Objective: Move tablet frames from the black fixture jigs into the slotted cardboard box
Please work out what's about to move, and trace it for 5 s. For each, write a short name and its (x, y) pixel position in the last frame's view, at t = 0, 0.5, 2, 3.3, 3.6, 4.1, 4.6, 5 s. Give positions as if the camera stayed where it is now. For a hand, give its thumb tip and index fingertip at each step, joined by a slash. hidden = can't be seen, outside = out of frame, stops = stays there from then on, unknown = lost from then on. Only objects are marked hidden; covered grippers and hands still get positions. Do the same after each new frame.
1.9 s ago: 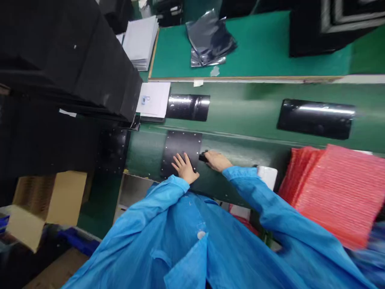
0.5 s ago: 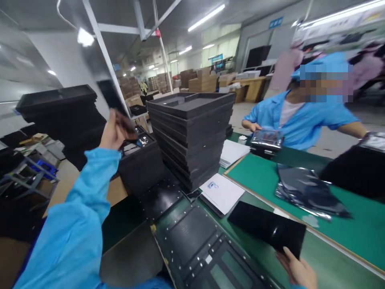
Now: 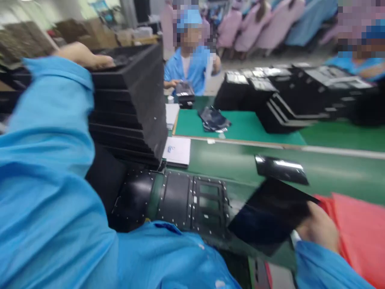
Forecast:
black hinged fixture jig: (196, 205) (196, 205) (196, 205) (212, 208) (212, 206) (212, 206) hidden hidden
black hinged fixture jig: (135, 195) (135, 195) (135, 195) (135, 195) (139, 192) (144, 195) (208, 208) (209, 205)
glossy black tablet panel: (271, 214) (209, 204) (208, 207) hidden hidden hidden hidden hidden
right hand: (292, 201)/(278, 198) (218, 190)/(216, 190) (215, 190)/(209, 188) (225, 204)/(221, 204) (201, 202)/(199, 202) (156, 199)/(157, 197) (224, 217)/(223, 211) (234, 214)/(235, 206)

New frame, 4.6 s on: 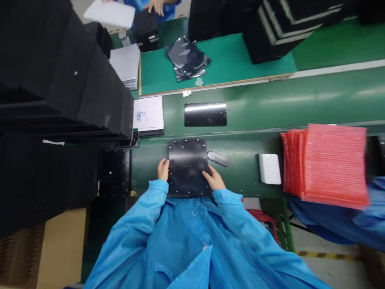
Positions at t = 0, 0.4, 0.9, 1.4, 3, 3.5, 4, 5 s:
black hinged fixture jig: (188, 167) (188, 165) (189, 163) (174, 163) (176, 166) stops
glossy black tablet panel: (205, 114) (205, 114) (205, 114) (205, 114) hidden (215, 167) (204, 165) (188, 161)
glossy black tablet panel: hidden hidden hidden (191, 163) outside hidden hidden hidden
left hand: (168, 160)/(167, 159) (207, 176)/(192, 159) (204, 177)/(188, 156) (171, 167)/(160, 159) unknown
right hand: (203, 171)/(203, 165) (213, 165)/(214, 157) (215, 169)/(208, 159) (198, 172)/(201, 160) unknown

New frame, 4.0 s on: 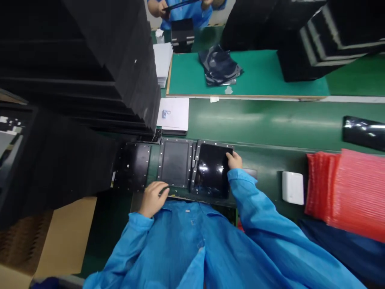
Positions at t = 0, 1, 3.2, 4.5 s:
glossy black tablet panel: (218, 174) (199, 169) hidden hidden
left hand: (168, 189)/(171, 186) (197, 146)/(192, 141) (10, 210)/(6, 196) outside

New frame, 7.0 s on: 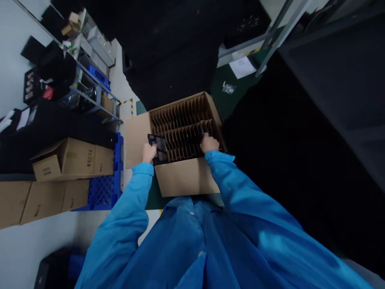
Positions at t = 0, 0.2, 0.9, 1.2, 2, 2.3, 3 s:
black fixture jig with white sticker: (333, 252) (333, 252) (333, 252) (333, 252) outside outside outside
right hand: (203, 141)/(205, 136) (201, 157)/(199, 151) outside outside outside outside outside

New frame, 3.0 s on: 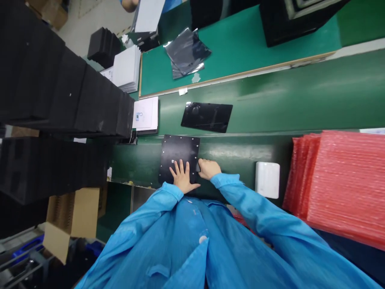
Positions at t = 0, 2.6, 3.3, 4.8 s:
black fixture jig with white sticker: (179, 161) (168, 162) stops
glossy black tablet panel: (207, 116) (187, 161) (185, 159) (189, 161)
flat black pry tool: (199, 166) hidden (216, 164) (216, 164)
left hand: (196, 184)/(187, 162) (110, 187)/(113, 185) (173, 180)/(170, 167) (184, 189)/(190, 186)
right hand: (199, 170)/(199, 165) (193, 142)/(195, 142) (197, 180)/(205, 174) (187, 148)/(182, 143)

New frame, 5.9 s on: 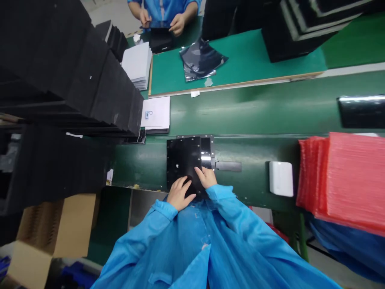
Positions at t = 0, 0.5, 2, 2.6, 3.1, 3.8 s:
black fixture jig with white sticker: (188, 166) (194, 165) (202, 239) outside outside outside
left hand: (194, 193)/(192, 180) (180, 194)/(171, 176) (215, 213)/(211, 206) outside outside outside
right hand: (193, 164)/(197, 174) (207, 143)/(210, 141) (229, 281)/(224, 272) outside unknown

